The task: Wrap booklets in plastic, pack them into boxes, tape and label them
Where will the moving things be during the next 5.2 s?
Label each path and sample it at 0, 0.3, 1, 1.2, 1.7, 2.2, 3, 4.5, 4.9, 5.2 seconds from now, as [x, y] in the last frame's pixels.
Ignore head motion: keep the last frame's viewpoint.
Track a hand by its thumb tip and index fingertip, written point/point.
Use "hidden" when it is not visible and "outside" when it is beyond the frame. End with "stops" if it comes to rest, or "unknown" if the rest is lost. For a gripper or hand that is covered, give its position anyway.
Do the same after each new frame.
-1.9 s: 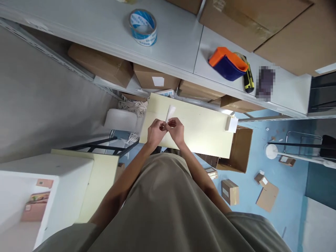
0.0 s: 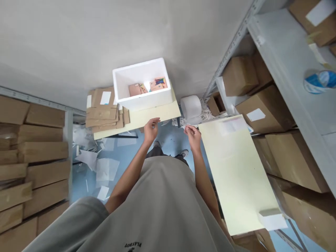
small cardboard box with white labels: [102, 104] [102, 104] [91, 98] [87, 96] [136, 99] [210, 157] [251, 174] [258, 181] [259, 177] [271, 173]
left hand: [156, 125]/[159, 120] [116, 126]/[116, 121] unknown
right hand: [187, 127]/[185, 126] [142, 123]/[144, 123] [106, 122]/[114, 123] [101, 119]/[110, 120] [144, 131]/[155, 125] [216, 182]/[219, 183] [246, 187]/[249, 184] [267, 199]/[270, 193] [270, 195]/[267, 189] [282, 193]/[276, 188]

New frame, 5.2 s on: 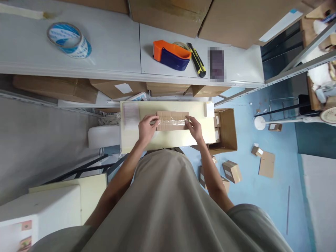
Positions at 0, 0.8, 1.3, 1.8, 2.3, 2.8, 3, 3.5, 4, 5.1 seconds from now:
orange and blue tape dispenser: [172, 55] [172, 55] [172, 55] [172, 55] [168, 54] [170, 111] [170, 117] [169, 126] [184, 125] [186, 119]
left hand: [159, 120]/[159, 118] [155, 117]/[154, 115] [157, 120]/[157, 118] [163, 97]/[166, 94] [163, 97]/[167, 95] [169, 127]/[164, 125] [161, 121]/[158, 117] [160, 117]/[159, 118] [146, 123]/[146, 125] [170, 130]/[156, 111]
right hand: [187, 121]/[185, 116] [185, 115]/[183, 111] [183, 118]/[182, 113] [189, 84]/[185, 75] [171, 69]/[175, 61] [167, 122]/[167, 116] [170, 126]/[170, 121] [173, 135]/[175, 129] [182, 130]/[192, 129] [183, 125]/[192, 124]

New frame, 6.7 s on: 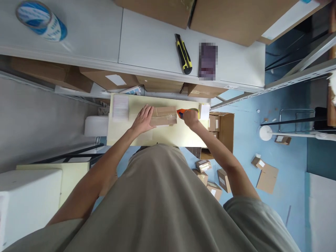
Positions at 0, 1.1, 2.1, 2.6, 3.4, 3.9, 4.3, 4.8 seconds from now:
small cardboard box with white labels: [163, 116] [157, 123] [166, 119] [153, 114] [156, 115] [154, 120] stops
orange and blue tape dispenser: [187, 113] [148, 50] [151, 52] stops
left hand: [156, 127]/[153, 107] [150, 98]/[145, 79] [152, 122]/[154, 120] [139, 129]/[140, 123] [134, 121]/[139, 119] [143, 124]/[137, 121] [130, 116]/[131, 116] [127, 114]/[121, 109]
right hand: [182, 120]/[184, 118] [156, 67]/[156, 46] [184, 122]/[185, 116] [166, 127]/[168, 124] [175, 121]/[173, 119] [168, 121]/[171, 124] [170, 123]/[174, 124] [171, 124]/[176, 124]

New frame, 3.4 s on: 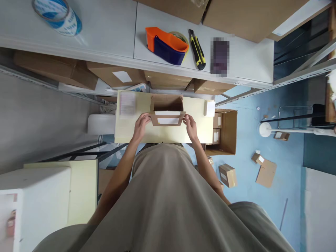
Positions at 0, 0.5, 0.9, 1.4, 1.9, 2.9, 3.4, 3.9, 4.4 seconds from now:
plastic-wrapped booklet: [128, 105] [128, 105] [128, 105] [127, 102] [125, 103] [170, 109] [162, 116] [164, 118] [166, 119]
left hand: [146, 117]/[150, 116] [153, 120]/[147, 118] [140, 113]/[140, 113] [135, 111]/[129, 106] [121, 108]/[124, 106] [165, 109]/[166, 105] [156, 115]/[156, 113] [157, 120]/[158, 118] [153, 123]/[152, 115]
right hand: [186, 117]/[183, 115] [177, 117]/[180, 120] [180, 119]/[183, 120] [183, 120]/[186, 120] [175, 113]/[174, 112] [183, 109]/[178, 108] [170, 114]/[168, 113] [172, 119]/[169, 118] [183, 122]/[180, 116]

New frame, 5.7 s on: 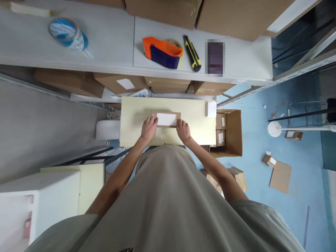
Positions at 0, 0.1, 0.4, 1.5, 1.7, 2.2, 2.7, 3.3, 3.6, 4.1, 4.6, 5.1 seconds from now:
small cardboard box with white labels: [166, 119] [166, 120] [167, 120] [162, 117] [162, 117] [162, 117] [162, 117] [162, 117] [162, 117] [156, 118] [160, 121] [165, 120]
orange and blue tape dispenser: [163, 52] [163, 52] [163, 52] [167, 116] [166, 118] [164, 123] [162, 130] [170, 118] [162, 116] [163, 116] [164, 116] [202, 115]
left hand: [154, 125]/[159, 120] [154, 125]/[159, 120] [156, 122]/[160, 119] [158, 125]/[159, 124] [160, 128]/[160, 127] [143, 120]/[148, 115] [147, 122]/[151, 123] [141, 118]/[143, 121] [145, 117]/[146, 120] [150, 121]/[146, 115] [153, 123]/[155, 117] [154, 124]/[156, 116]
right hand: [180, 128]/[177, 123] [180, 127]/[176, 125] [177, 108]/[174, 103] [162, 122]/[164, 119] [161, 124]/[164, 121] [160, 130]/[164, 126] [158, 135]/[164, 133] [159, 119]/[173, 122] [148, 115]/[163, 118] [147, 115]/[162, 117] [149, 117]/[161, 115] [190, 119]/[206, 117]

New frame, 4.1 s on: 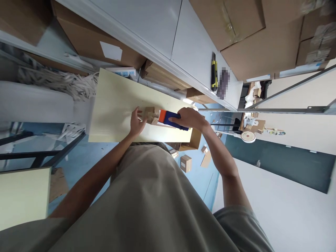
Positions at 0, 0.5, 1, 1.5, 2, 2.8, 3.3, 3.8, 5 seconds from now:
small cardboard box with white labels: [157, 116] [165, 122] [168, 121] [169, 121] [167, 120] [182, 125] [182, 125] [171, 121] [168, 119]
orange and blue tape dispenser: [174, 120] [173, 119] [203, 125] [193, 124] [181, 124] [198, 77] [192, 56] stops
left hand: [149, 117]/[141, 108] [154, 121]/[157, 115] [154, 122]/[157, 113] [154, 123]/[156, 114] [156, 121]/[154, 114] [215, 103]/[222, 93] [177, 102]/[175, 89] [160, 119]/[154, 120] [151, 130]/[150, 123]
right hand: [167, 119]/[181, 124] [168, 121]/[179, 120] [202, 130]/[209, 129] [193, 127]/[197, 128] [181, 127]/[181, 126] [212, 98]/[210, 90] [208, 86]/[210, 73] unknown

